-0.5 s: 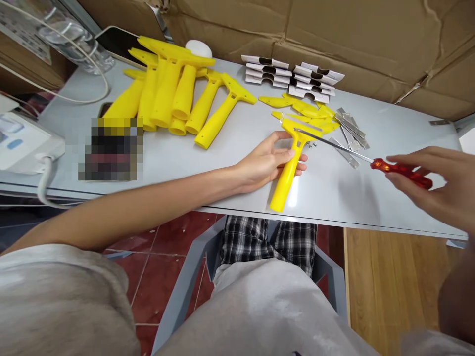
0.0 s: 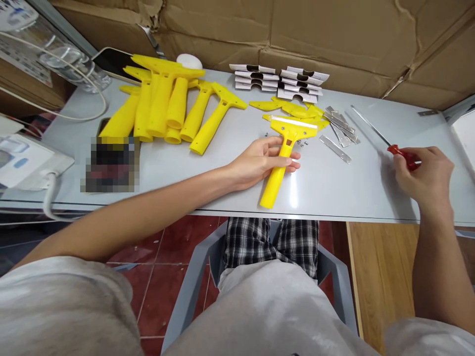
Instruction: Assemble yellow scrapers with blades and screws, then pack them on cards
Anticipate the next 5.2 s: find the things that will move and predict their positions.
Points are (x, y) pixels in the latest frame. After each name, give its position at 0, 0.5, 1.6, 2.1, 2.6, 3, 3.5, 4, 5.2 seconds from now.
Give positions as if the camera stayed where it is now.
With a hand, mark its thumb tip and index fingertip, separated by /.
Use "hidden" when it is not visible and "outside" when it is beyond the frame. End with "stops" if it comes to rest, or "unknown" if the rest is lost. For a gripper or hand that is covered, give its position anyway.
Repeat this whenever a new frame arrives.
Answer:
yellow scraper with blade: (283, 158) (287, 163) (290, 180) (297, 179) (298, 163) stops
red-handled screwdriver: (384, 139) (371, 137) stops
left hand: (296, 161)/(295, 148) (306, 170)/(295, 159) (295, 167)/(291, 167) (276, 139)/(274, 139) (272, 138)/(273, 142) (273, 144)/(273, 149) (271, 150)/(273, 154) (273, 177)/(271, 153) (269, 175)/(269, 153)
right hand: (397, 161)/(397, 151) (365, 153)/(379, 136) (291, 208)/(283, 209) (294, 212)/(283, 203) (299, 197)/(288, 185) (304, 195)/(291, 182) (318, 188)/(311, 162) (316, 179)/(324, 154) (309, 180)/(316, 155)

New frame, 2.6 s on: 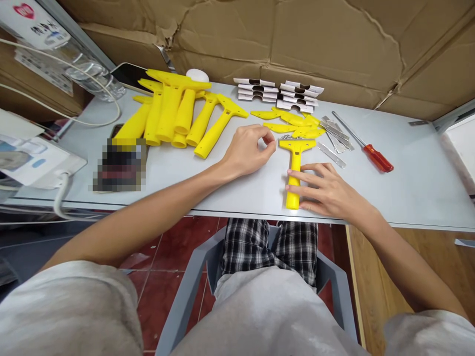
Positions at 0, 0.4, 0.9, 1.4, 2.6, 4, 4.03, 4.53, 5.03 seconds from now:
left hand: (271, 144)/(271, 148) (272, 150)/(272, 154) (270, 155)/(272, 159) (271, 180)/(270, 158) (268, 179)/(268, 159) (268, 180)/(268, 159) (268, 180)/(269, 159) (267, 175)/(268, 161) (271, 111)/(269, 111)
right hand: (296, 200)/(286, 188) (301, 198)/(288, 186) (315, 192)/(307, 167) (313, 183)/(320, 160) (306, 184)/(313, 161) (305, 185)/(312, 161) (304, 185)/(312, 161) (305, 186)/(312, 166) (323, 119)/(324, 120)

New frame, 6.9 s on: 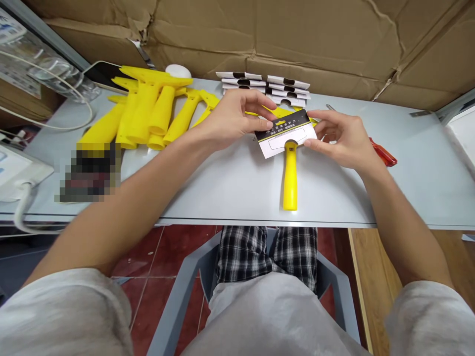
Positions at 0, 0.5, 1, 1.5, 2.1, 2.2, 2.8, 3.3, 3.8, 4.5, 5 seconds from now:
yellow scraper with blade: (290, 167) (290, 167) (290, 167) (290, 167) (290, 167) (290, 167) (292, 165) (292, 165) (295, 162) (301, 162) (307, 187)
black and white packaging card: (286, 133) (287, 132) (288, 128) (287, 129) (300, 197) (304, 201) (309, 217) (306, 215) (304, 193) (304, 182) (307, 194)
left hand: (273, 132)/(271, 112) (275, 131)/(271, 114) (274, 128)/(269, 114) (275, 128)/(270, 116) (278, 152)/(290, 147) (278, 151)/(291, 143) (277, 146)/(282, 144) (276, 141)/(281, 136) (277, 138)/(279, 138) (283, 136)/(282, 134) (287, 163)/(281, 166)
right hand: (300, 146)/(301, 114) (301, 144)/(305, 117) (306, 136)/(314, 124) (303, 141)/(310, 138) (314, 215)/(322, 213) (317, 220)/(325, 219) (325, 229)/(330, 234) (323, 223)/(327, 229) (318, 206)/(319, 207) (321, 195)/(328, 178) (327, 207)/(333, 192)

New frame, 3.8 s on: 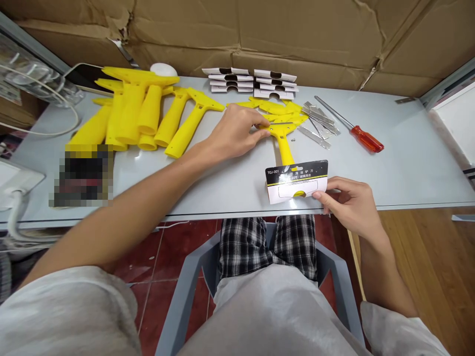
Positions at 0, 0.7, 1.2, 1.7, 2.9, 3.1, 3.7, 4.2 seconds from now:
yellow scraper with blade: (285, 152) (290, 151) (297, 175) (292, 168) (295, 170) (295, 169) (295, 172) (296, 174)
black and white packaging card: (297, 182) (296, 172) (300, 184) (293, 179) (292, 166) (293, 165) (299, 163) (299, 167)
left hand: (268, 132)/(270, 132) (272, 128)/(272, 127) (278, 155)/(274, 159) (275, 150)/(272, 151) (273, 146)/(273, 150) (275, 144)/(274, 149) (289, 179)/(303, 178) (288, 176)/(300, 177)
right hand: (310, 193)/(312, 195) (313, 182)/(319, 167) (319, 194)/(324, 180) (314, 184)/(315, 170) (313, 176)/(307, 168) (316, 176)/(313, 168) (302, 206)/(304, 192) (295, 203)/(300, 187)

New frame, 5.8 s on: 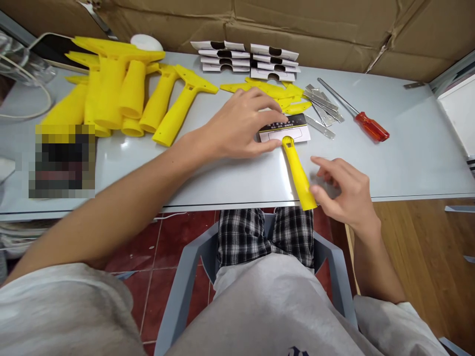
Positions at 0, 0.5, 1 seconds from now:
left hand: (276, 143)/(288, 128) (272, 137)/(286, 130) (246, 167)/(252, 138)
right hand: (308, 186)/(305, 163) (284, 205)/(283, 175) (312, 172)/(315, 140)

